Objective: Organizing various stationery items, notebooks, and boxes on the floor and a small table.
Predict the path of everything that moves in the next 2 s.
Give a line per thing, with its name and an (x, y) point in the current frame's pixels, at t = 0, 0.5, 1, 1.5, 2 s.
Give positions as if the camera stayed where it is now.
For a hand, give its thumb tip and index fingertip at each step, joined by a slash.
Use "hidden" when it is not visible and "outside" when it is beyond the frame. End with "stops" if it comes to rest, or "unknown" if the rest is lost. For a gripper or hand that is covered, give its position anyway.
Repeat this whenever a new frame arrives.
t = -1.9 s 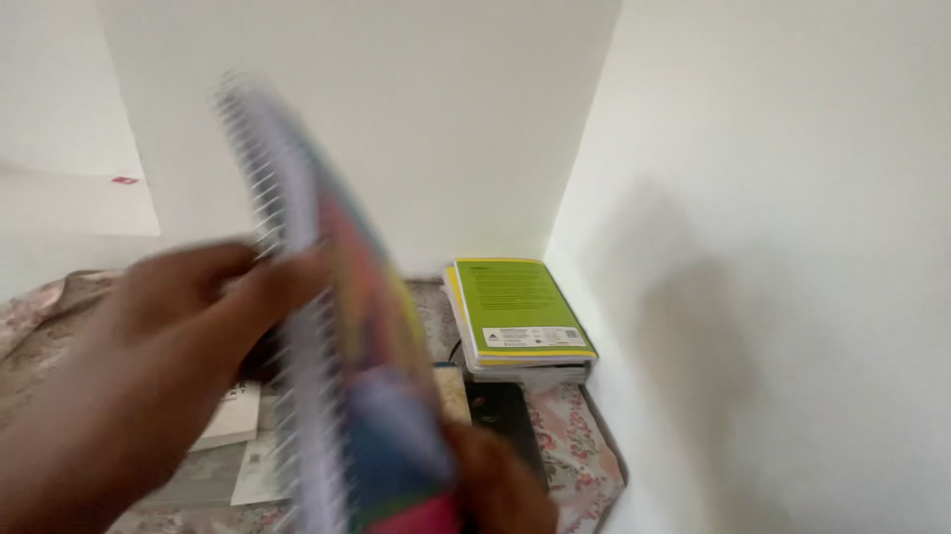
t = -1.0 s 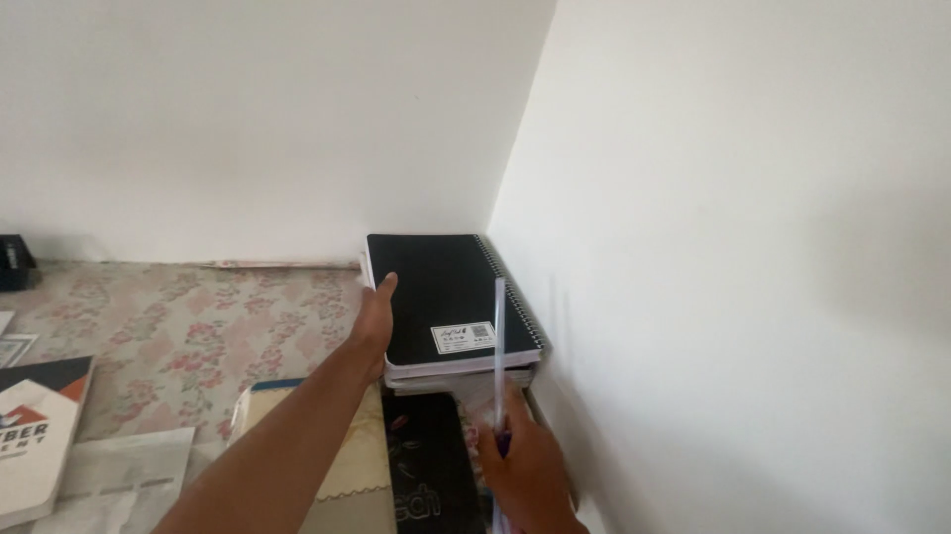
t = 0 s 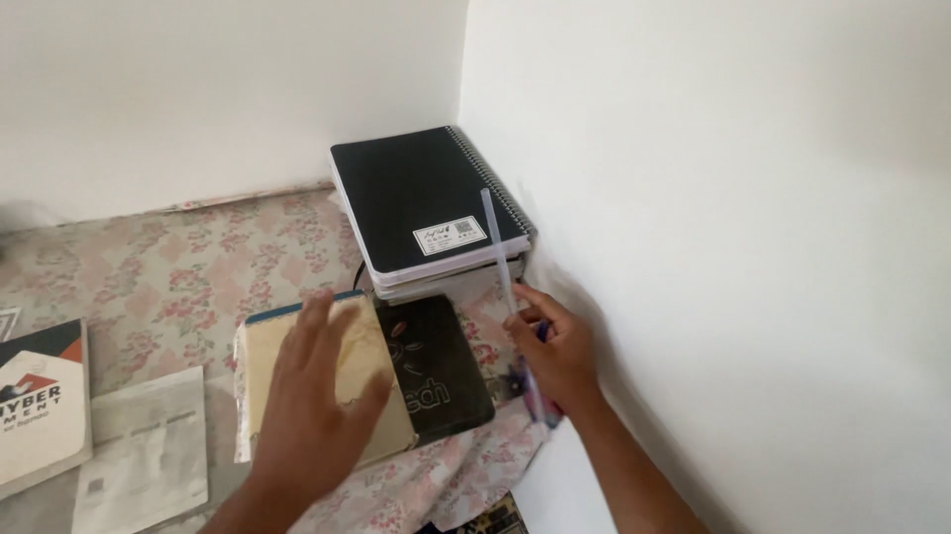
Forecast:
pink and blue cloth: (541, 389) (595, 377) (640, 368) (642, 459) (636, 521)
translucent plastic strip: (510, 304) (578, 341) (560, 311) (569, 326) hidden
left hand: (371, 352)/(330, 294) (368, 401)/(339, 353) stops
right hand: (518, 327)/(522, 285) (592, 396)/(589, 375) (580, 351)/(578, 352) (583, 363)/(597, 345) (615, 449)/(618, 430)

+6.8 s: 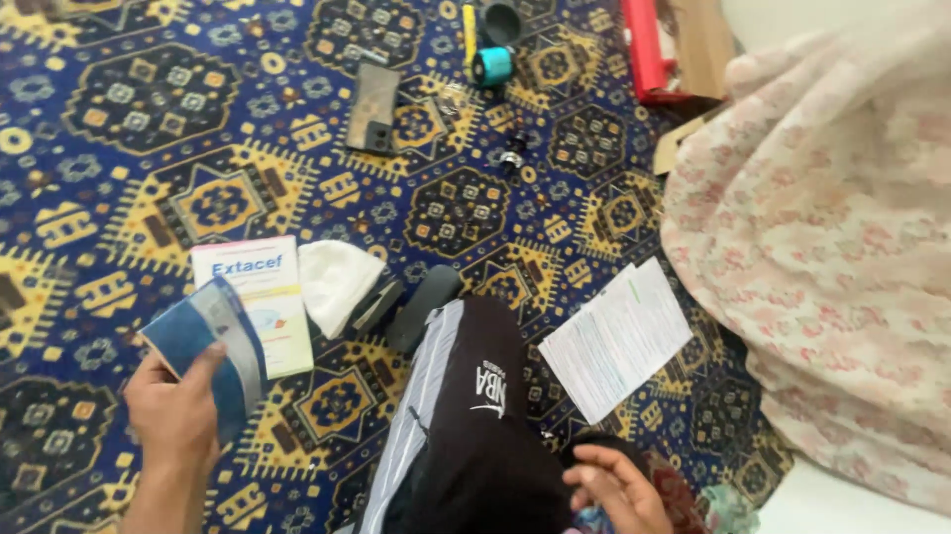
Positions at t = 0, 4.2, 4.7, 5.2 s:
blue and white booklet: (211, 353) hidden hidden (633, 433)
white cloth cap: (337, 283) (337, 283) (289, 308) (213, 343)
left hand: (219, 353)/(208, 341) (199, 517)/(162, 455) (339, 363)/(303, 312) (187, 362)/(166, 347)

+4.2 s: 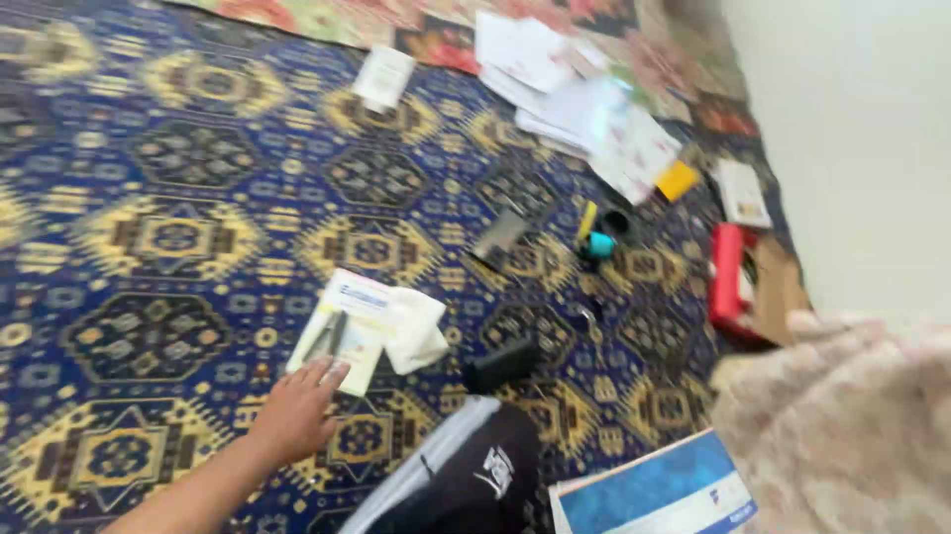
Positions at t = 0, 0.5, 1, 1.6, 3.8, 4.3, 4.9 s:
pink and blue cloth: hidden hidden hidden hidden (773, 361) (760, 363) (712, 418)
blue and white booklet: hidden hidden outside outside (762, 329) (743, 336) (692, 335)
white cloth cap: (415, 329) (481, 317) (438, 304) (370, 363) hidden hidden hidden
red cardboard box: (750, 285) (750, 285) (750, 285) (750, 285) (854, 289) (829, 298) (761, 294)
left hand: (355, 417)/(365, 359) (485, 380)/(481, 329) (416, 311)/(412, 295) (377, 343)/(390, 339) unknown

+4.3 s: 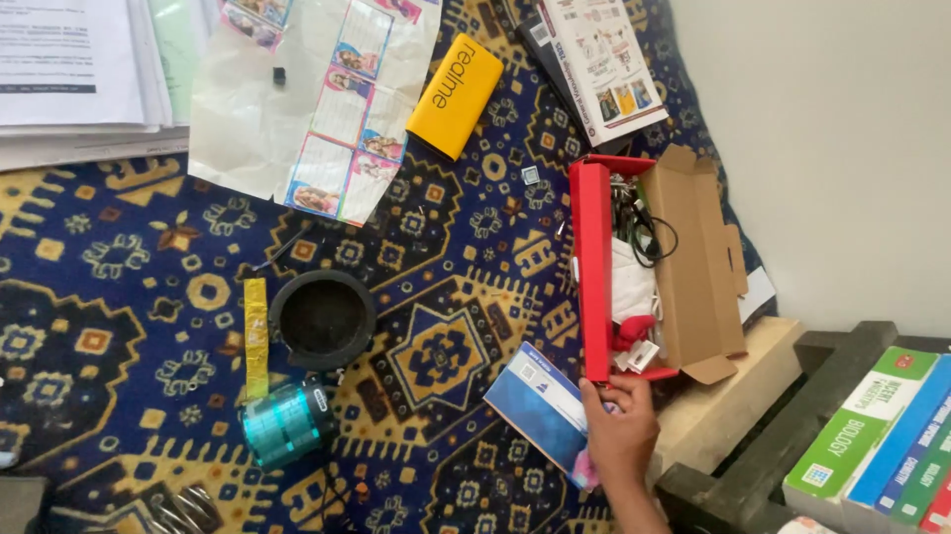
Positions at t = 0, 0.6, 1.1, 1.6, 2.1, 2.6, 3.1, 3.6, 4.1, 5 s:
pink and blue cloth: (585, 467) outside outside outside outside outside outside outside outside outside
blue and white booklet: (541, 408) outside outside outside outside outside outside outside outside outside
red cardboard box: (649, 267) (549, 350) outside outside outside outside outside stops
white face mask: (632, 282) (632, 282) (632, 282) (632, 282) (632, 282) (632, 282) outside outside outside outside
right hand: (586, 385)/(610, 383) (495, 510)/(514, 509) outside outside outside outside outside outside outside outside

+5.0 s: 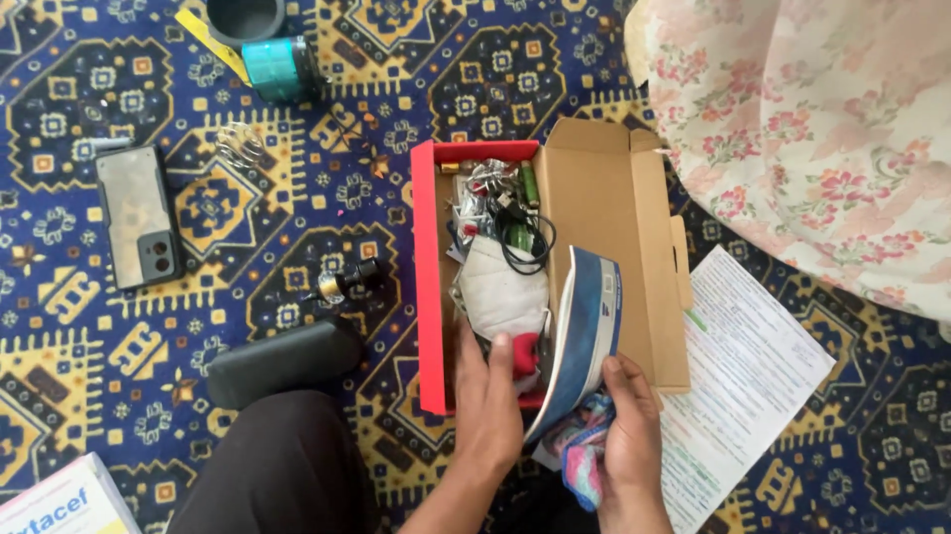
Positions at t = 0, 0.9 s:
pink and blue cloth: (581, 449) (539, 429)
blue and white booklet: (582, 341) (530, 286)
left hand: (498, 341)/(461, 320) (442, 328)/(409, 291)
right hand: (612, 365)/(596, 359) (517, 322)/(553, 272)

